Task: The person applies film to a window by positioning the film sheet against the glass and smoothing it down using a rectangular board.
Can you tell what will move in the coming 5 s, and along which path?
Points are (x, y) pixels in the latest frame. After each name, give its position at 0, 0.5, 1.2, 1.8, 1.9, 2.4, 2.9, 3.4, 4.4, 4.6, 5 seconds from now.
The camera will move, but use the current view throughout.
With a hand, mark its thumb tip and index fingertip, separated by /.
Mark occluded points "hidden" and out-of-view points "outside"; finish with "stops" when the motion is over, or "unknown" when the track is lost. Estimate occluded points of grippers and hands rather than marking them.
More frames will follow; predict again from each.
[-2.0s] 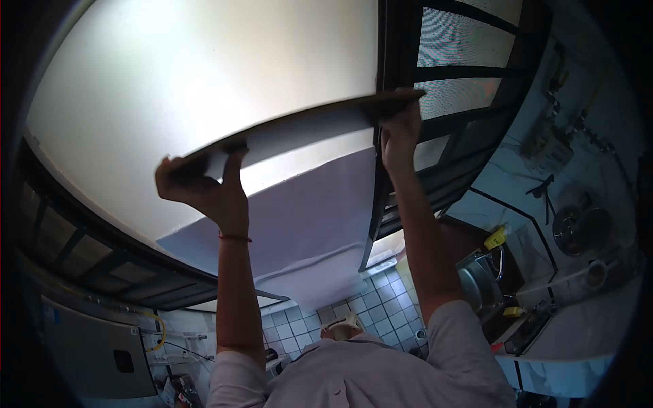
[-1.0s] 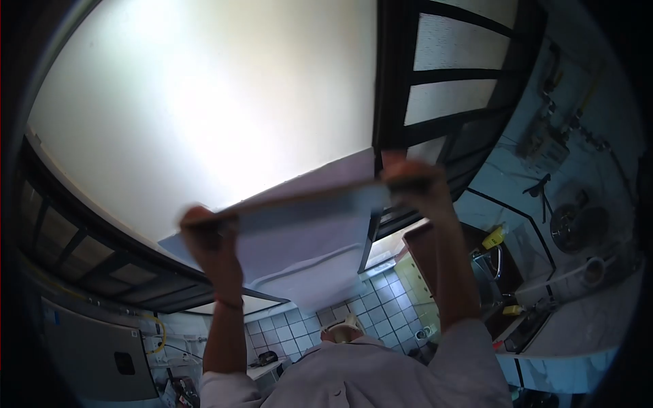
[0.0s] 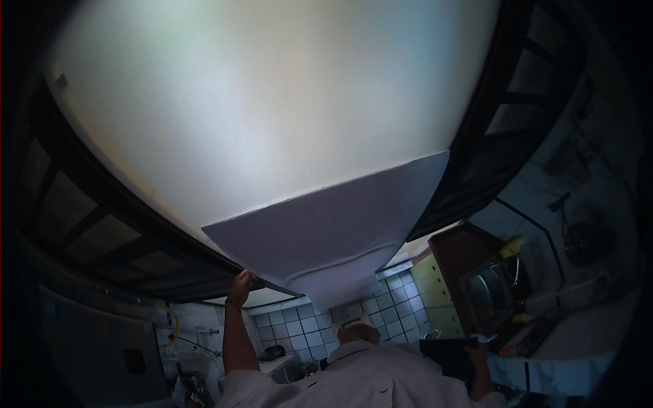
black and tan rectangular board: (449, 355) (442, 343) (441, 351) (443, 348) (442, 347) (436, 345) (437, 343) (438, 343) (443, 347) stops
white window film backing sheet: (329, 230) (329, 237) (325, 234) (339, 235) (340, 235) (340, 226) stops
left hand: (250, 271)/(257, 275) (256, 272)/(266, 270) (281, 279)/(280, 283) (283, 279)/(279, 275) (278, 274)/(275, 271) (259, 264)/(263, 259) (260, 269)/(266, 263) (256, 266)/(257, 259) (272, 265)/(270, 260) (272, 266)/(270, 262) (276, 269)/(274, 265)
right hand: (464, 349)/(470, 343) (460, 338)/(466, 332) (461, 347)/(468, 339) (462, 347)/(469, 340) (462, 345)/(469, 337) (456, 342)/(466, 332) (457, 342)/(465, 336) (454, 342)/(464, 336) (459, 345)/(468, 339) stops

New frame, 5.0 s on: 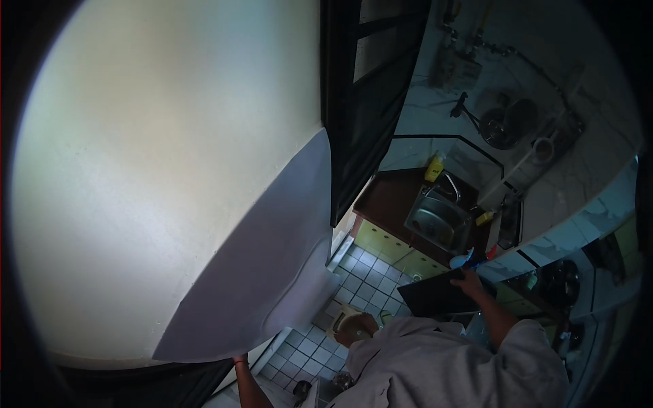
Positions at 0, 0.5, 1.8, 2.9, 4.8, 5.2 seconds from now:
black and tan rectangular board: (437, 295) (433, 293) (408, 269) (409, 279) (390, 291) (346, 282)
white window film backing sheet: (263, 268) (271, 272) (269, 260) (275, 287) (277, 277) (277, 277)
left hand: (238, 334)/(234, 330) (248, 335)/(243, 332) (263, 365)/(267, 361) (255, 341)/(254, 336) (333, 356)/(318, 341) (316, 336)/(301, 328)
right hand: (452, 285)/(457, 271) (449, 279)/(450, 270) (410, 247)/(404, 234) (417, 265)/(419, 253) (415, 267)/(409, 258) (376, 243)/(373, 231)

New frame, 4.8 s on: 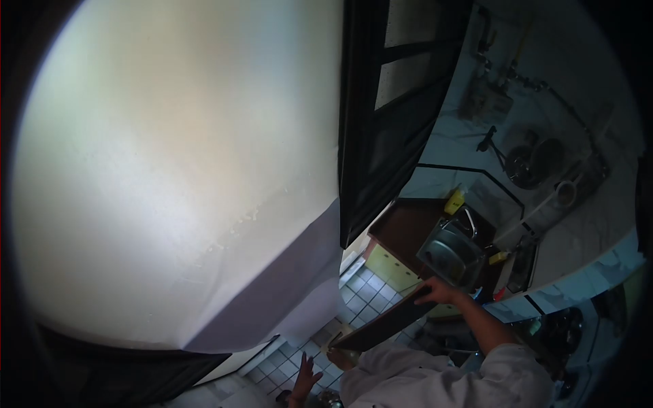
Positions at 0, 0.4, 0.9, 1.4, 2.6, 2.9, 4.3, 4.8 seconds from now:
black and tan rectangular board: (386, 324) (339, 311) (279, 130) (275, 136) (285, 187) (289, 211) (169, 225) (189, 270)
left hand: (317, 375)/(307, 359) (301, 356)/(287, 346) (169, 235)/(118, 218) (172, 232)/(133, 216) (213, 256)/(181, 245) (234, 261)/(211, 254) (114, 299)/(79, 293) (146, 322)/(115, 316)
right hand: (415, 304)/(411, 294) (376, 277)/(375, 265) (361, 105)/(369, 51) (357, 94)/(363, 69) (350, 140)/(358, 119) (348, 168)/(351, 151) (263, 154)/(272, 125) (262, 205)/(264, 187)

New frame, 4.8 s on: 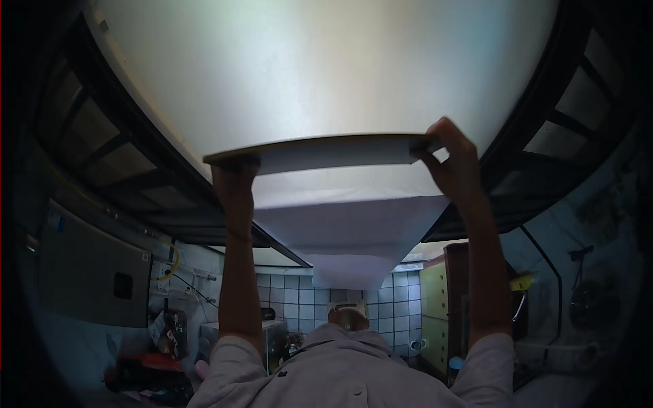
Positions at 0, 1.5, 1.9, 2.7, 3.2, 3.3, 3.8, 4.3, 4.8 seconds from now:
black and tan rectangular board: (332, 152) (257, 174) (254, 144) (237, 143) (279, 217) (299, 252) (376, 291) (409, 172) (396, 142)
white window film backing sheet: (349, 233) (349, 233) (349, 233) (349, 233) (349, 233) (349, 233) (349, 233) (341, 233) (317, 235)
left hand: (254, 165)/(230, 144) (211, 181)/(194, 168) (203, 162)/(184, 146) (194, 161)/(177, 148) (241, 222)/(229, 207) (263, 247)/(252, 231) (242, 221)/(243, 212) (257, 215)/(252, 210) (379, 247)/(356, 203)
right hand: (416, 150)/(428, 139) (326, 163)/(334, 156) (335, 133)/(349, 125) (317, 131)/(325, 120) (343, 217)/(349, 208) (362, 266)/(370, 255) (398, 315)/(398, 308) (412, 229)/(420, 218) (390, 197)/(401, 185)

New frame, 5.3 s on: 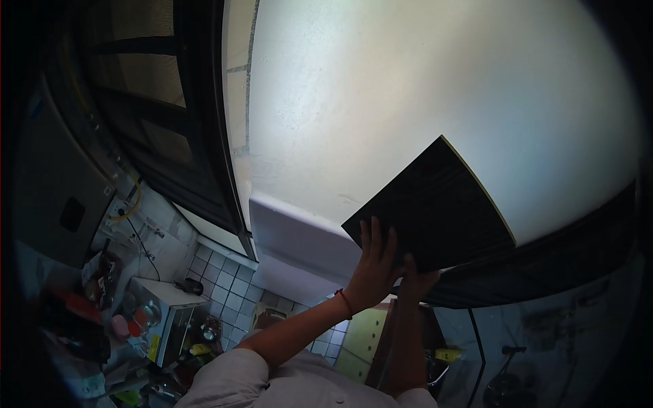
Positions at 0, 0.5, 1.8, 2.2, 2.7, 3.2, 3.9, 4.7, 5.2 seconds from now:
black and tan rectangular board: (432, 212) (406, 194) (425, 194) (341, 151) (401, 215) (371, 179) (353, 195) (331, 272) (310, 280)
white window film backing sheet: (301, 250) (301, 250) (301, 250) (301, 250) (301, 250) (312, 258) (310, 266) (296, 283) (296, 283)
left hand: (404, 267)/(390, 227) (377, 254)/(362, 215) (385, 253)/(370, 210) (314, 221)/(299, 183) (269, 222)/(259, 203) (260, 209)/(258, 207) (260, 220)/(263, 217) (240, 225)/(247, 221) (249, 299)/(254, 268)
right hand: (406, 254)/(414, 248) (383, 245)/(393, 235) (397, 244)/(413, 233) (324, 215)/(332, 209) (427, 264)/(439, 255) (426, 215)/(433, 207) (401, 218)/(403, 208) (369, 282)/(368, 279) (359, 345)/(371, 328)

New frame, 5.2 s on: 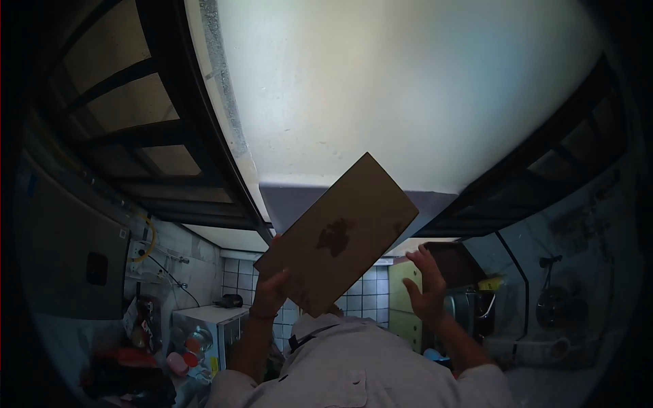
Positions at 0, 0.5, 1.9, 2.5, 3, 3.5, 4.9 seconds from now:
black and tan rectangular board: (339, 233) (414, 173) (333, 138) (345, 131) (417, 147) (440, 154) (397, 154)
white window film backing sheet: (291, 204) (291, 204) (291, 204) (291, 204) (356, 217) (366, 216) hidden
left hand: (290, 270)/(284, 241) (341, 284)/(340, 265) (295, 248)/(301, 243) (260, 208)/(258, 198) (259, 196)/(263, 198) (273, 211)/(273, 209) unknown
right hand: (405, 278)/(410, 257) (433, 206)/(441, 188) (357, 140)/(353, 125) (376, 133)/(371, 119) (441, 151)/(444, 142) (458, 157)/(465, 154) (426, 165)/(431, 151)

